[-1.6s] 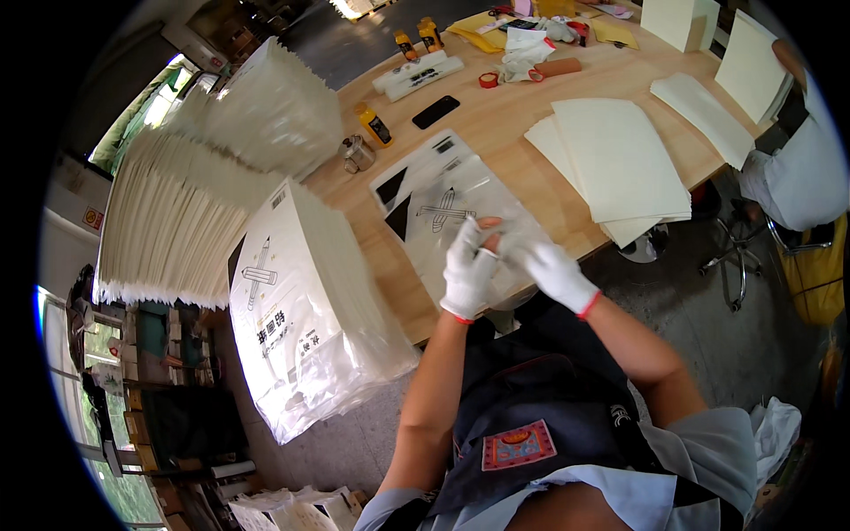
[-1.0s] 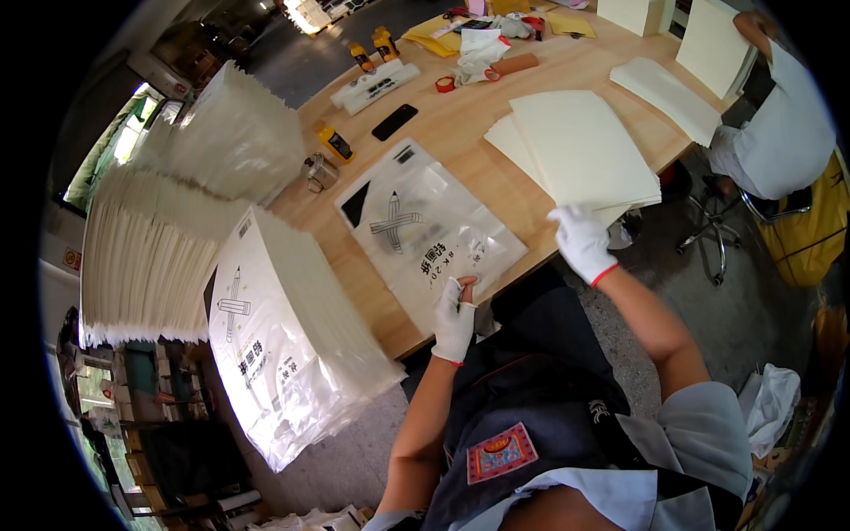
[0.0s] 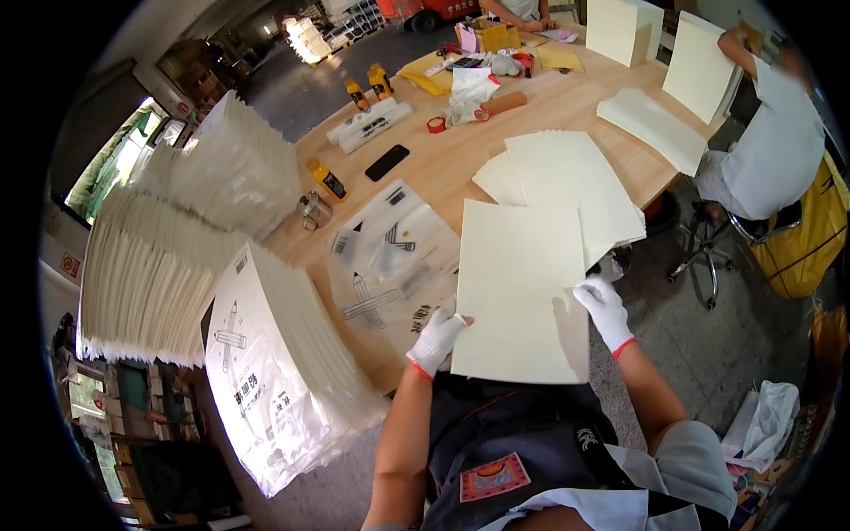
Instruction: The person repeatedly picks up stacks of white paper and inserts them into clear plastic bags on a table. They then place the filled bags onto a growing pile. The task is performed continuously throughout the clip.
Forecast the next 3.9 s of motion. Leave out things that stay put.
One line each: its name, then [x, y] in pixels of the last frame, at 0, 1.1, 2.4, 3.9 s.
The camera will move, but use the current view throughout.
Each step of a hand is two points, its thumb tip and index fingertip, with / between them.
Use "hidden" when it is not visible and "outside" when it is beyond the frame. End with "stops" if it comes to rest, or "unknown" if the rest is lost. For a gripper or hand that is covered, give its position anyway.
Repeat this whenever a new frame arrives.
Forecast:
clear printed plastic bag: [392, 295] [352, 329] [438, 349] [234, 356]
stack of white paper: [522, 292] [484, 326] [449, 362] [226, 337]
left hand: [472, 318]/[474, 305] [451, 378]/[437, 343] [437, 441]/[432, 446] [205, 445]/[191, 426]
right hand: [578, 291]/[579, 287] [499, 341]/[505, 329] [537, 381]/[548, 378] [321, 348]/[328, 358]

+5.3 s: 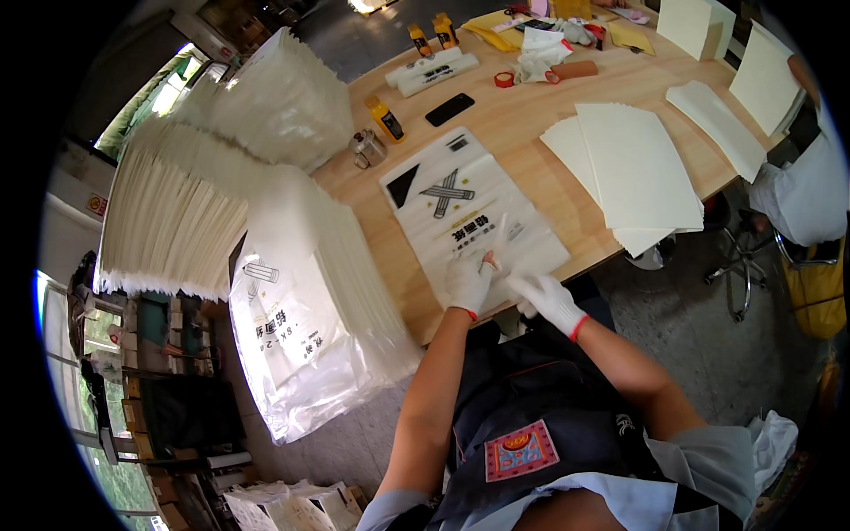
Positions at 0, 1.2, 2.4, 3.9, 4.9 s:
clear printed plastic bag: [467, 226] [468, 243] [482, 272] [475, 254] [497, 268]
stack of white paper: hidden hidden [588, 252] [502, 296] [494, 257]
left hand: [490, 260]/[490, 264] [522, 275]/[525, 262] [583, 326]/[581, 279] [532, 325]/[544, 306] [461, 374]/[453, 373]
right hand: [516, 280]/[517, 292] [538, 269]/[543, 262] [588, 279]/[585, 275] [554, 271]/[550, 242] [586, 326]/[598, 333]

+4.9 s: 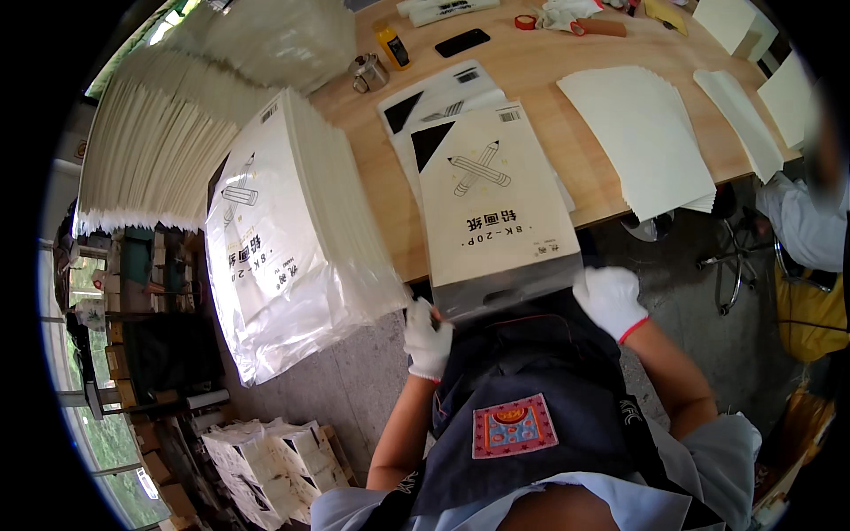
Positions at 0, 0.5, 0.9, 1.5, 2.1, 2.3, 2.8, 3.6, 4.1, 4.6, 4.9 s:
clear printed plastic bag: [491, 210] [486, 212] [445, 210] [262, 241] stops
clear printed plastic bag: [445, 101] [445, 101] [445, 101] [445, 101] [467, 159] [471, 157] [470, 143] [473, 186] [514, 167] [497, 175] [490, 181]
stack of white paper: [490, 196] [485, 196] [437, 195] [259, 224] stops
stack of white paper: hidden hidden hidden hidden hidden hidden hidden hidden hidden [622, 146] [619, 174]
left hand: [443, 320]/[434, 319] [440, 275]/[449, 278] [465, 278]/[447, 282] [271, 353]/[273, 344] [496, 218]/[491, 218] [490, 210]/[486, 215] [439, 153]/[441, 148] [496, 192]/[498, 176] [561, 259]/[572, 244] [535, 228]/[539, 222] [583, 212]/[586, 209]
right hand: [578, 284]/[590, 293] [560, 296]/[556, 304] [520, 283]/[509, 261] [336, 278]/[379, 243] [495, 319]/[509, 318] [500, 308]/[509, 311] [521, 208]/[526, 215] [559, 227]/[564, 238] [533, 244]/[535, 241] [643, 219]/[641, 205] [617, 239]/[620, 227]

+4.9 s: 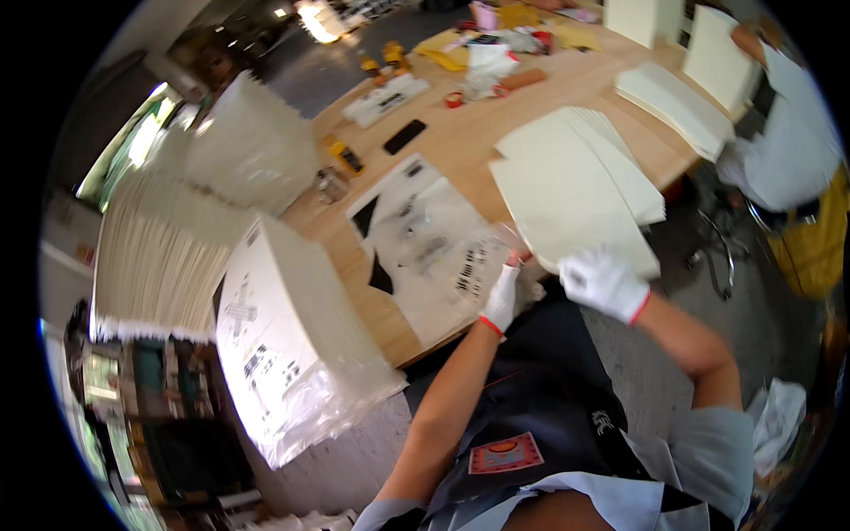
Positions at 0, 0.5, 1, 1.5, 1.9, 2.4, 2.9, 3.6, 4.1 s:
clear printed plastic bag: [445, 263] [458, 272] [458, 270] [425, 229] [423, 245] [444, 288] [466, 323] [469, 297] [351, 309]
stack of white paper: [564, 219] [554, 247] [551, 212] [508, 264] [489, 273] [467, 308] [473, 328] [464, 282] [345, 293]
left hand: [538, 266]/[542, 261] [556, 329]/[551, 303] [417, 279]/[427, 258] [405, 254]/[398, 230] [499, 330]/[506, 322] [505, 352]/[508, 340] [456, 420]/[448, 425] [438, 406]/[435, 406] [334, 416]/[313, 415]
right hand: [573, 280]/[573, 269] [566, 271]/[560, 274] [583, 261]/[602, 253] [564, 304]/[574, 292] [507, 289]/[501, 277] [523, 308]/[519, 293] [573, 377]/[582, 371] [569, 329]/[570, 326] [442, 321]/[428, 321]

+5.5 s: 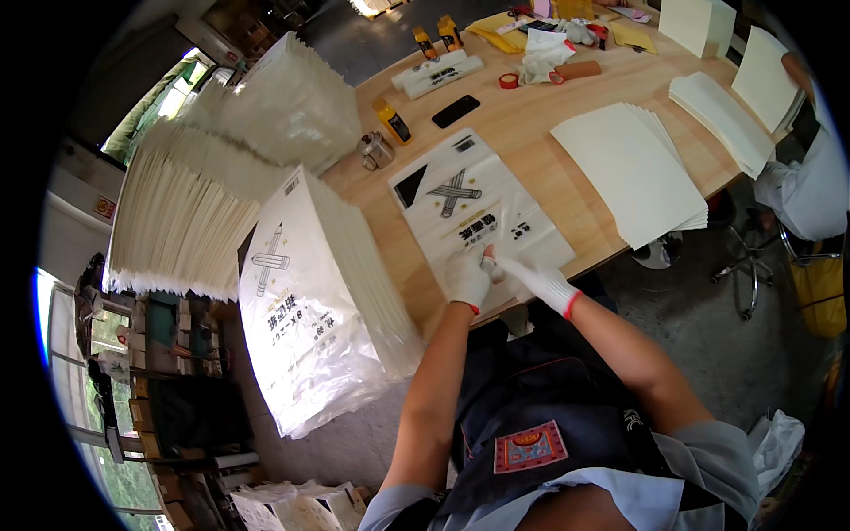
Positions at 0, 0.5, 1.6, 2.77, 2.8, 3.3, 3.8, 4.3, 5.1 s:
clear printed plastic bag: [475, 223] [479, 224] [505, 239] [482, 222] [485, 220] [490, 218] [486, 261] [506, 301] [491, 285]
stack of white paper: hidden hidden [621, 177] [553, 263] [549, 267] [541, 280] [511, 297] [516, 309] [488, 267]
left hand: [491, 251]/[487, 253] [475, 222]/[472, 209] [561, 267]/[564, 259] [454, 226]/[463, 209] [464, 235]/[470, 214] [543, 328]/[555, 320] [547, 333]/[553, 326] [492, 401]/[484, 402] [447, 393]/[441, 394]
right hand: [507, 263]/[506, 269] [543, 269]/[548, 283] [645, 239]/[647, 231] [615, 307]/[624, 297] [609, 308]/[618, 298] [549, 277]/[542, 269] [570, 298]/[569, 275] [601, 361]/[608, 361] [550, 296]/[542, 304]

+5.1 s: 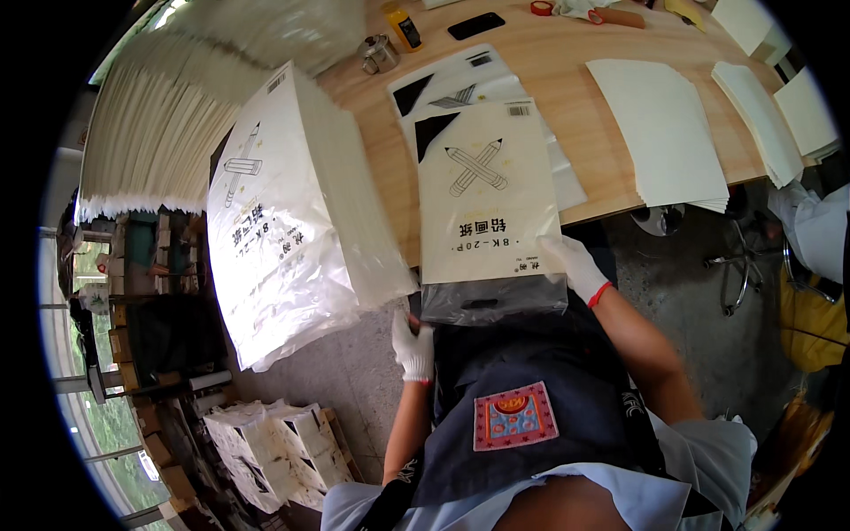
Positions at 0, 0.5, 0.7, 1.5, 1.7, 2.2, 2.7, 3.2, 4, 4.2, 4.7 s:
clear printed plastic bag: [487, 212] [483, 214] [495, 211] [235, 197] [258, 215] [254, 227] [256, 219] stops
clear printed plastic bag: [454, 86] [454, 86] [454, 86] [454, 86] [454, 86] [454, 86] [454, 86] [471, 140] [487, 133] [530, 169] [522, 162]
stack of white paper: [486, 192] [481, 196] [494, 198] [234, 175] [259, 197] [252, 208] [253, 199] stops
left hand: [423, 324]/[416, 325] [553, 336]/[558, 332] [472, 308]/[474, 306] [196, 314]/[205, 303] [237, 312]/[230, 306] [267, 316]/[252, 307] [478, 279]/[474, 269] [503, 194]/[496, 200] [546, 168]/[555, 150] [609, 261]/[643, 251] [545, 216]/[552, 206]
right hand: [548, 236]/[538, 243] [551, 231]/[540, 229] [578, 285]/[574, 286] [354, 177]/[382, 189] [328, 188]/[356, 166] [311, 272]/[282, 228] [505, 302]/[503, 295] [530, 286]/[524, 282] [545, 182]/[549, 190] [519, 193]/[523, 188] [637, 213]/[637, 195]

